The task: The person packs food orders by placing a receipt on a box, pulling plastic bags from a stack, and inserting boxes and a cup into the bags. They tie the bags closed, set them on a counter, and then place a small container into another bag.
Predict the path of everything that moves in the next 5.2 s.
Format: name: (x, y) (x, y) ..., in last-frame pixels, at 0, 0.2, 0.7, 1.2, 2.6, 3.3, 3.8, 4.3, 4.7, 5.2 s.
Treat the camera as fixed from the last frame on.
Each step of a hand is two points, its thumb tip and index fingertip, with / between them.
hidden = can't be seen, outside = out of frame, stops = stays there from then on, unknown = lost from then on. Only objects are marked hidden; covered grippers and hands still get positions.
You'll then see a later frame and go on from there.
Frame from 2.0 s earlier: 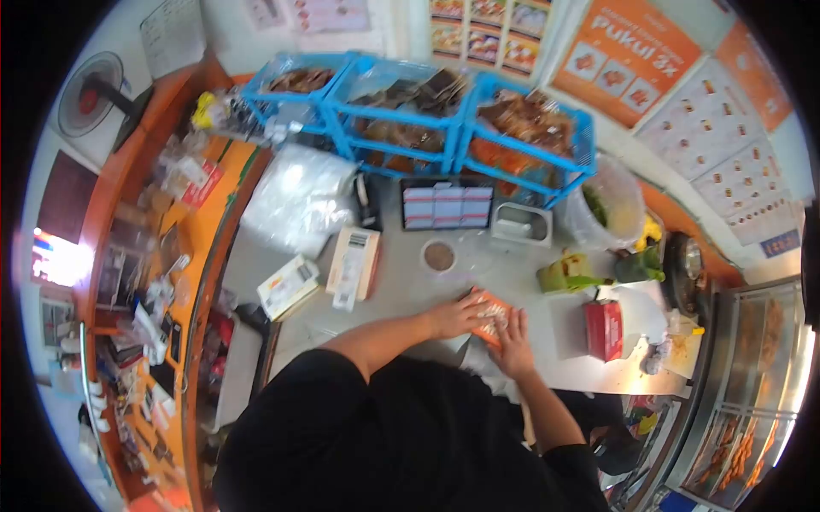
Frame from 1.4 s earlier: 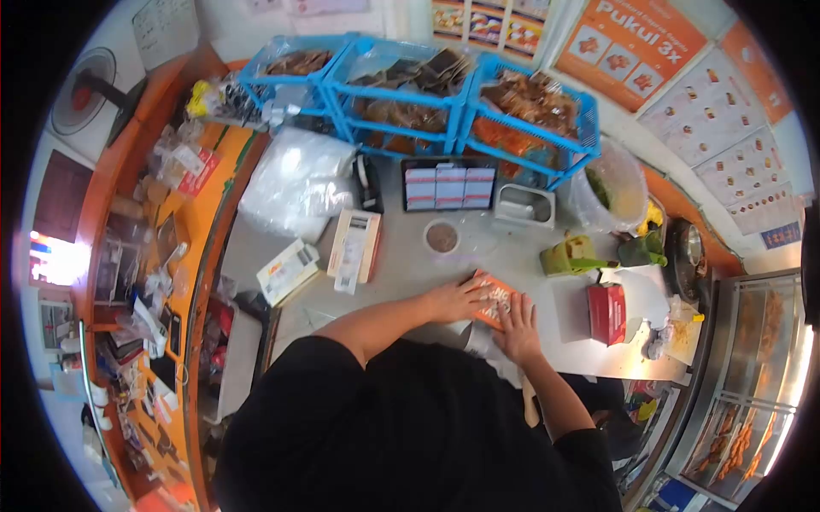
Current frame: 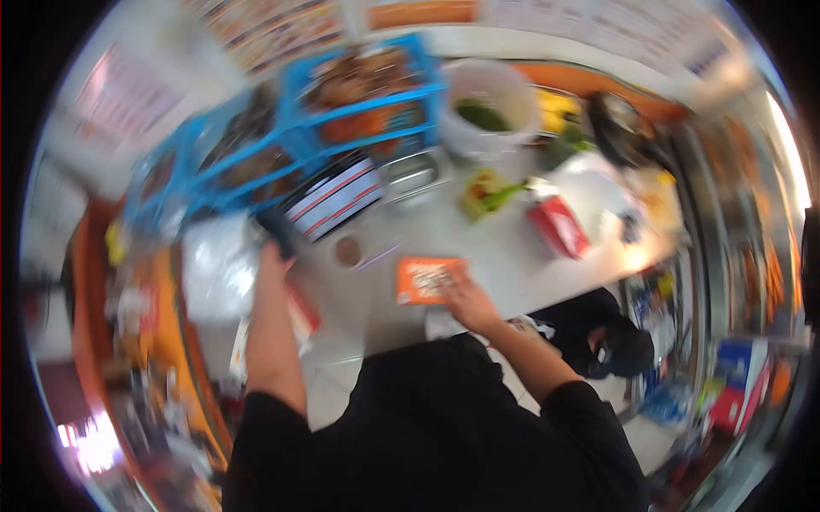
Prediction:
orange takeaway box: (429, 280) (429, 280) (429, 280) (429, 280) (429, 280) (423, 277) (454, 297) (429, 300) stops
white paper receipt: (439, 326) (439, 326) (439, 326) (439, 326) (439, 326) (434, 332) (383, 299) (425, 302) stops
left hand: (282, 247)/(277, 234) (289, 250)/(278, 237) (279, 252)/(287, 253) (291, 249)/(293, 248) (433, 301)/(435, 304) (424, 346)/(435, 326) (393, 321)/(390, 299) (419, 337)/(434, 302) (317, 279)/(307, 267) (269, 236)/(275, 238)
right hand: (448, 300)/(442, 282) (449, 303)/(440, 283) (451, 301)/(443, 279) (450, 303)/(442, 280) (452, 301)/(432, 286) (429, 298)/(415, 264) (444, 304)/(460, 273) (442, 343)/(434, 329) stops

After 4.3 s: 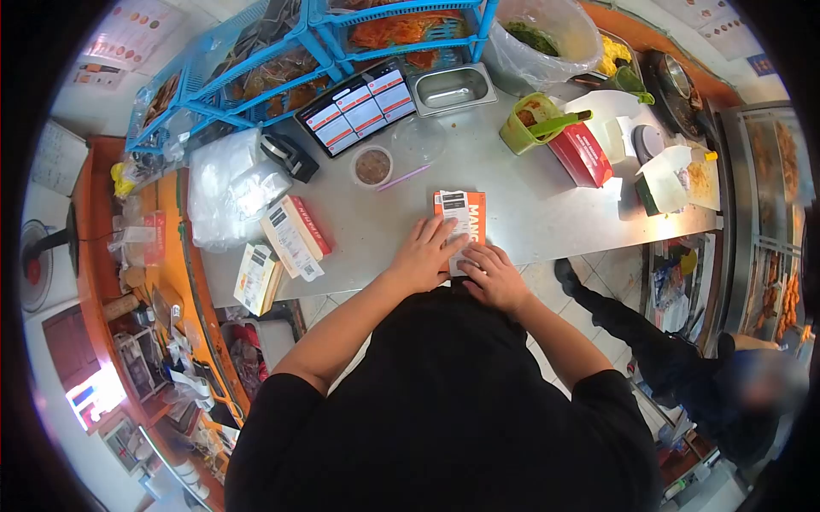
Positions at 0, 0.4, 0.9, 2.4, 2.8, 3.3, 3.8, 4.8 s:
left hand: (445, 269)/(467, 232) (336, 196)/(325, 183) (284, 152)/(291, 153) (416, 222)/(411, 231) (473, 221)/(449, 220) (465, 228)/(444, 216) (442, 228)/(428, 232) (204, 189)/(208, 187)
right hand: (470, 279)/(463, 262) (469, 278)/(459, 262) (469, 276)/(461, 261) (471, 277)/(464, 259) (473, 279)/(468, 261) (463, 285)/(461, 264) (469, 279)/(462, 263) (294, 277)/(295, 272)

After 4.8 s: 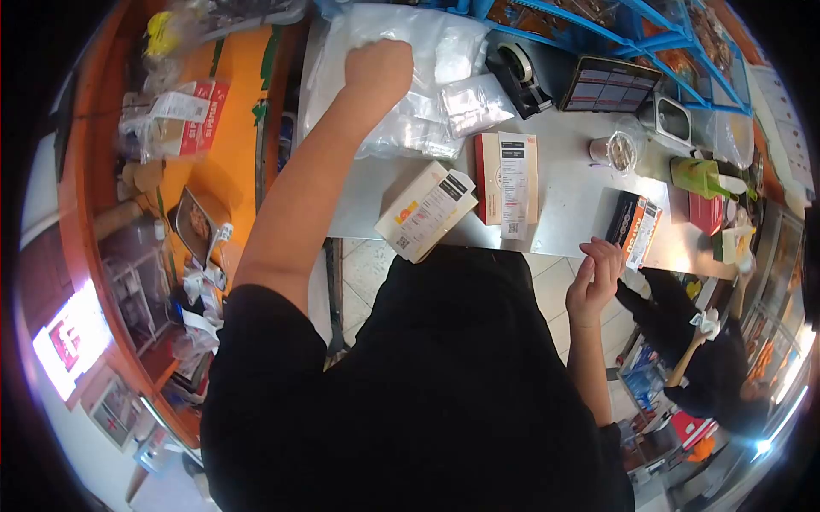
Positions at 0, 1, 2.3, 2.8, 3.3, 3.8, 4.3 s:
clear plastic bag: (391, 83) (549, 306) (545, 333) (474, 306) (456, 312) (401, 355) (544, 353)
left hand: (392, 59)/(394, 59) (515, 322)/(512, 306) (536, 328)/(536, 321) (404, 265)/(397, 249) (379, 276)/(387, 261) (323, 372)/(332, 332) (341, 310)/(318, 290)
right hand: (589, 251)/(585, 244) (568, 250)/(554, 231) (570, 315)/(573, 322) (555, 337)/(567, 316) (546, 315)/(560, 291) (462, 321)/(524, 248) (490, 379)/(550, 333)

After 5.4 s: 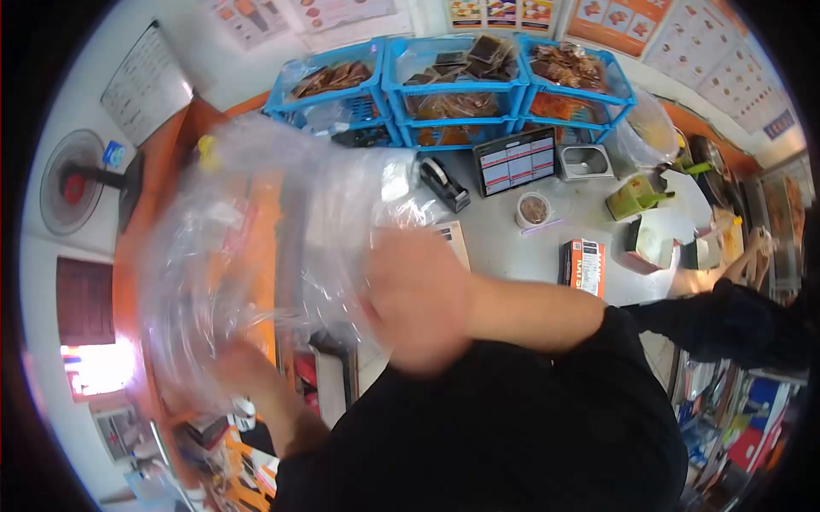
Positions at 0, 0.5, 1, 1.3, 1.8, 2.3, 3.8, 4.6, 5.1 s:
red and cream takeaway box: (450, 242) (443, 254) (523, 280) (556, 258) (552, 288) (496, 286) (473, 261) (476, 272) (476, 272)
clear plastic bag: (275, 250) (345, 303) (493, 323) (500, 320) (473, 295) (484, 278) (459, 260) (487, 267) (475, 262)
left hand: (244, 281)/(253, 271) (356, 306)/(361, 294) (433, 283)/(442, 277) (447, 289)/(438, 291) (455, 256)/(460, 265) (455, 247)/(452, 256) (425, 236)/(423, 236) (492, 303)/(489, 288) (332, 131)/(332, 123)
right hand: (372, 279)/(371, 272) (434, 240)/(468, 221) (497, 280)/(515, 242) (551, 268)/(560, 216) (520, 339)/(558, 237) (471, 305)/(459, 259) (504, 292)/(501, 284) (555, 277)/(545, 269) (555, 277)/(549, 267)

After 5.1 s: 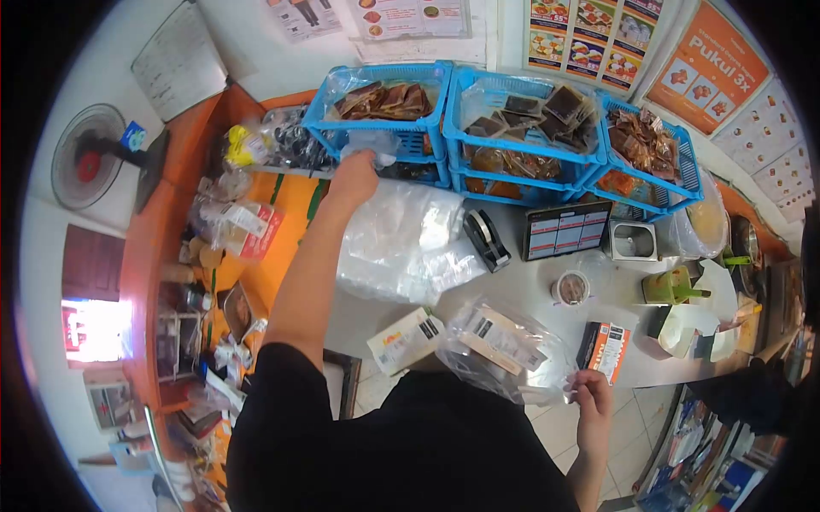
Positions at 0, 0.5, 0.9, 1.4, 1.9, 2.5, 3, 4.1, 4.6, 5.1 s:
red and cream takeaway box: (497, 340) (497, 340) (497, 340) (497, 340) (497, 340) (497, 340) (502, 361) (447, 417) (526, 303) (560, 294)
clear plastic bag: (505, 351) (492, 329) (508, 343) (505, 359) (508, 364) (513, 364) (520, 392) (484, 454) (573, 328) (598, 298)
left hand: (376, 165)/(377, 154) (358, 148)/(356, 144) (485, 359)/(497, 350) (471, 382)/(468, 373) (436, 339)/(430, 331) (480, 343)/(490, 330) (542, 399)/(550, 401) (527, 391)/(532, 381) (466, 359)/(439, 336) (520, 319)/(550, 285)
right hand: (578, 384)/(576, 373) (576, 372)/(570, 369) (563, 368)/(576, 362) (544, 404)/(564, 380) (559, 399)/(573, 373) (570, 380)/(571, 370) (543, 401)/(561, 353) (463, 486)/(444, 473) (559, 318)/(546, 294) (622, 320)/(585, 244)

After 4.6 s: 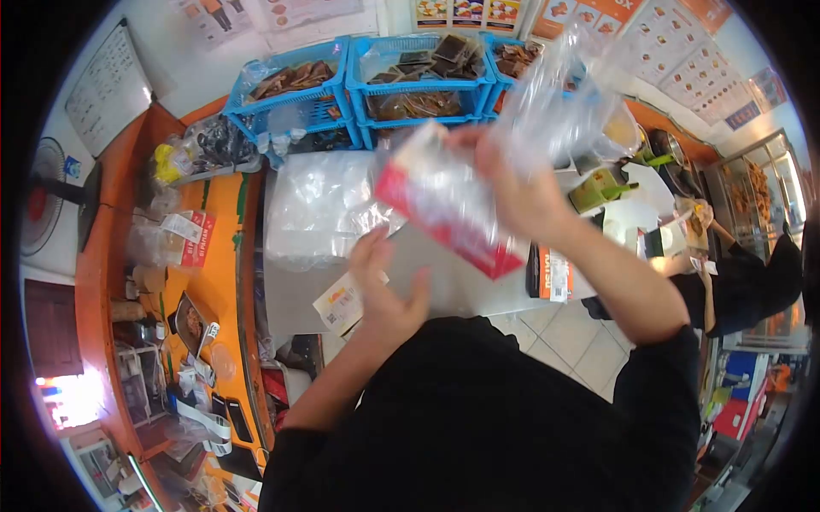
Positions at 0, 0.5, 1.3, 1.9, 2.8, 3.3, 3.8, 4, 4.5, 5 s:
red and cream takeaway box: (448, 202) (476, 181) (441, 259) (426, 291) (420, 289) (428, 287) (428, 287) (428, 287) (423, 283) (433, 279)
clear plastic bag: (487, 173) (497, 137) (434, 288) (435, 292) (445, 287) (425, 273) (424, 273) (423, 272) (435, 283) (438, 289)
left hand: (403, 256)/(368, 229) (439, 192)/(460, 165) (425, 306)/(431, 294) (434, 301)/(435, 288) (436, 299)/(432, 286) (435, 278)/(433, 284) (429, 283)/(431, 281) (427, 284)/(428, 283) (428, 289)/(426, 284) (430, 292)/(427, 284)
right hand: (467, 161)/(452, 154) (502, 100)/(460, 82) (428, 296)/(419, 270) (543, 169)/(541, 164) (543, 145)/(543, 142) (445, 292)/(447, 289) (439, 291)/(442, 289) (453, 288)/(455, 285) (442, 285)/(440, 279) (449, 298)/(444, 296)

